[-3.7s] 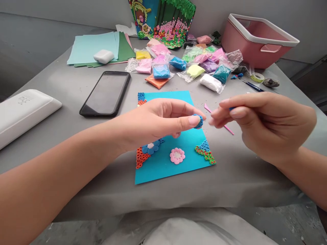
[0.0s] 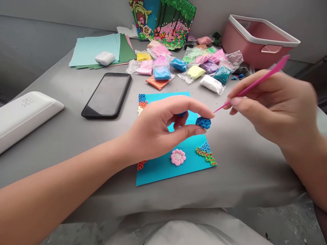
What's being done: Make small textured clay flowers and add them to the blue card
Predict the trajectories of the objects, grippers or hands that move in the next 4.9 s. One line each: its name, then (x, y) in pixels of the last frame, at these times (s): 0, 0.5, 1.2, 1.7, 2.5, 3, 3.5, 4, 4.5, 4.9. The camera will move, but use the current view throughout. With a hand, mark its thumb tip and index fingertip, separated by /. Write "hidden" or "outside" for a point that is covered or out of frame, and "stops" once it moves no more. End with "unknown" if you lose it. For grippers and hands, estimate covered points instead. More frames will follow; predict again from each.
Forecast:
small textured blue clay flower: (203, 122) (203, 110) (206, 109) (192, 128) (195, 124) (195, 124) (195, 124) (190, 130) (197, 120) (202, 126)
pink plastic sculpting tool: (252, 85) hidden hidden (225, 123) stops
smooth lump of blue clay: (182, 114) hidden hidden (216, 98) hidden hidden (169, 113) (171, 113) (173, 114) (176, 117)
left hand: (204, 127)/(211, 121) (217, 112)/(209, 112) (220, 104)/(210, 114) (194, 130)/(194, 128) (212, 118)/(205, 113) (217, 123)/(207, 112) (181, 103)/(187, 104) (194, 135)/(193, 130) (199, 128)/(200, 118) (203, 133)/(206, 122)
right hand: (237, 98)/(237, 99) (209, 111)/(214, 112) (198, 119)/(195, 123) (213, 97)/(213, 91) (220, 105)/(217, 110) (206, 123)/(202, 127) (213, 109)/(217, 116) (207, 121)/(213, 127) (216, 118)/(208, 117) (211, 130)/(205, 134)

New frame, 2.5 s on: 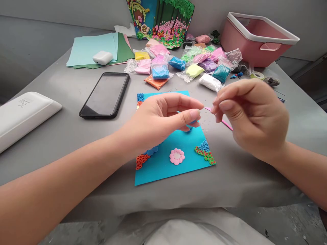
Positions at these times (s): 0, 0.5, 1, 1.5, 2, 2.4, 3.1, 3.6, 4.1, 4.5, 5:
small textured blue clay flower: (193, 122) (193, 122) (193, 122) (188, 129) (195, 118) (199, 124) (199, 126) (195, 118) (193, 120) (193, 122) (192, 123)
pink plastic sculpting tool: (222, 120) (222, 120) (222, 120) (222, 120) (222, 120) (222, 120) (222, 120) (221, 119) (259, 100) (257, 107) (245, 119)
smooth lump of blue clay: hidden hidden (167, 112) (169, 112) (171, 112) (174, 116) (175, 116) (174, 113) hidden hidden hidden
left hand: (210, 116)/(203, 111) (215, 121)/(205, 110) (179, 102)/(185, 103) (192, 134)/(191, 129) (197, 127)/(199, 117) (201, 132)/(204, 120) (201, 130)/(204, 127) (198, 123)/(202, 113) (194, 125)/(197, 120) (194, 125)/(198, 124) (191, 126)/(197, 124)
right hand: (218, 103)/(215, 108) (204, 121)/(200, 126) (211, 107)/(215, 115) (205, 119)/(211, 125) (214, 116)/(206, 115) (209, 128)/(202, 132) (205, 132)/(197, 131) (223, 126)/(220, 116) (228, 107)/(229, 103) (221, 121)/(216, 117) (215, 124)/(209, 131)

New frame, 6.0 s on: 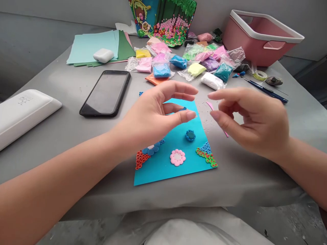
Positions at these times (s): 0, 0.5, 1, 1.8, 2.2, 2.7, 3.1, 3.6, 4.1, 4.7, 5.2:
small textured blue clay flower: (190, 135) (190, 135) (190, 135) (191, 139) (198, 124) (202, 127) (201, 126) (196, 120) (196, 120) stops
pink plastic sculpting tool: (219, 119) (219, 119) (219, 119) (219, 119) (219, 119) (219, 119) (219, 119) (219, 116) (270, 107) (265, 112) (263, 116)
smooth lump of blue clay: (183, 109) (180, 106) (176, 102) (175, 112) (174, 117) (174, 119) (173, 118) hidden hidden hidden hidden
left hand: (197, 114)/(197, 97) (214, 134)/(215, 112) (179, 95)/(186, 101) (195, 145)/(193, 140) (203, 131)/(205, 123) (209, 135)/(208, 127) (215, 134)/(209, 124) (197, 124)/(204, 118) (196, 124)/(202, 117) (196, 126)/(201, 121) (200, 126)/(204, 123)
right hand: (213, 111)/(203, 104) (211, 129)/(205, 136) (239, 92)/(232, 106) (213, 111)/(213, 110) (220, 113)/(215, 103) (212, 129)/(201, 136) (213, 129)/(198, 133) (230, 123)/(223, 120) (239, 114)/(232, 104) (222, 123)/(218, 124) (226, 125)/(219, 126)

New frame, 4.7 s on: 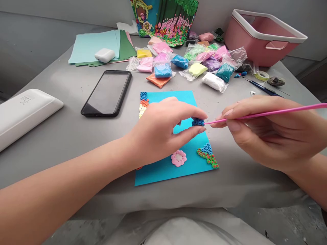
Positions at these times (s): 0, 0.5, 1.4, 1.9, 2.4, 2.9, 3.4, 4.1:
small textured blue clay flower: (198, 122) (199, 123) (190, 137) stops
pink plastic sculpting tool: (268, 114) (266, 118) (210, 116) (210, 116) (210, 116) (210, 116) (210, 116) hidden
left hand: (198, 126)/(202, 121) (201, 127)/(205, 124) (182, 108)/(202, 96) (211, 126)/(220, 70) (206, 117)/(214, 98) (184, 102)/(189, 100) (184, 123)/(188, 118) (190, 137)/(190, 136)
right hand: (224, 124)/(220, 126) (228, 126)/(221, 128) (213, 112)/(220, 120) (205, 127)/(194, 133) (218, 116)/(212, 124) (205, 125)/(206, 132) (205, 128)/(197, 133) (195, 141)/(194, 147)

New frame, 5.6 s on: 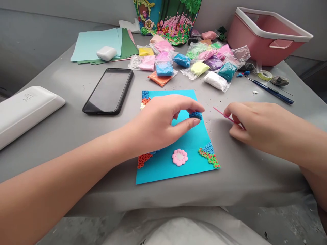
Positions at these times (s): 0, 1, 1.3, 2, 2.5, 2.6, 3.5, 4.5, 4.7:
small textured blue clay flower: (196, 116) (196, 120) (197, 120) (195, 132) (191, 137) stops
pink plastic sculpting tool: hidden (265, 117) (264, 116) (260, 85) (209, 106) stops
left hand: (196, 119)/(202, 113) (197, 122)/(203, 117) (195, 123)/(203, 118) (198, 134)/(202, 132) (183, 110)/(198, 101) (183, 103)/(197, 86) (220, 117)/(214, 103) (193, 114)/(190, 121) (192, 128)/(188, 130)

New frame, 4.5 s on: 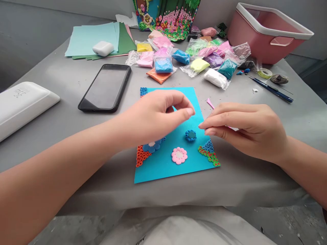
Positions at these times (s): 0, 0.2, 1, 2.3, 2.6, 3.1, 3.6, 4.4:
decorated blue card: (173, 133) (173, 133) (173, 133) (173, 133) (173, 133) (173, 133) (177, 127) (179, 127)
left hand: (192, 111)/(189, 118) (192, 126)/(187, 127) (194, 130)/(186, 124) (194, 132)/(187, 127) (182, 113)/(195, 106) (204, 128)/(216, 77) (203, 114)/(208, 109) (194, 110)/(191, 120)
right hand: (204, 133)/(203, 137) (203, 138)/(196, 144) (198, 139)/(191, 142) (196, 139)/(193, 140) (200, 123)/(196, 125) (203, 121)/(195, 125) (209, 110)/(206, 116) (200, 109)/(203, 111)

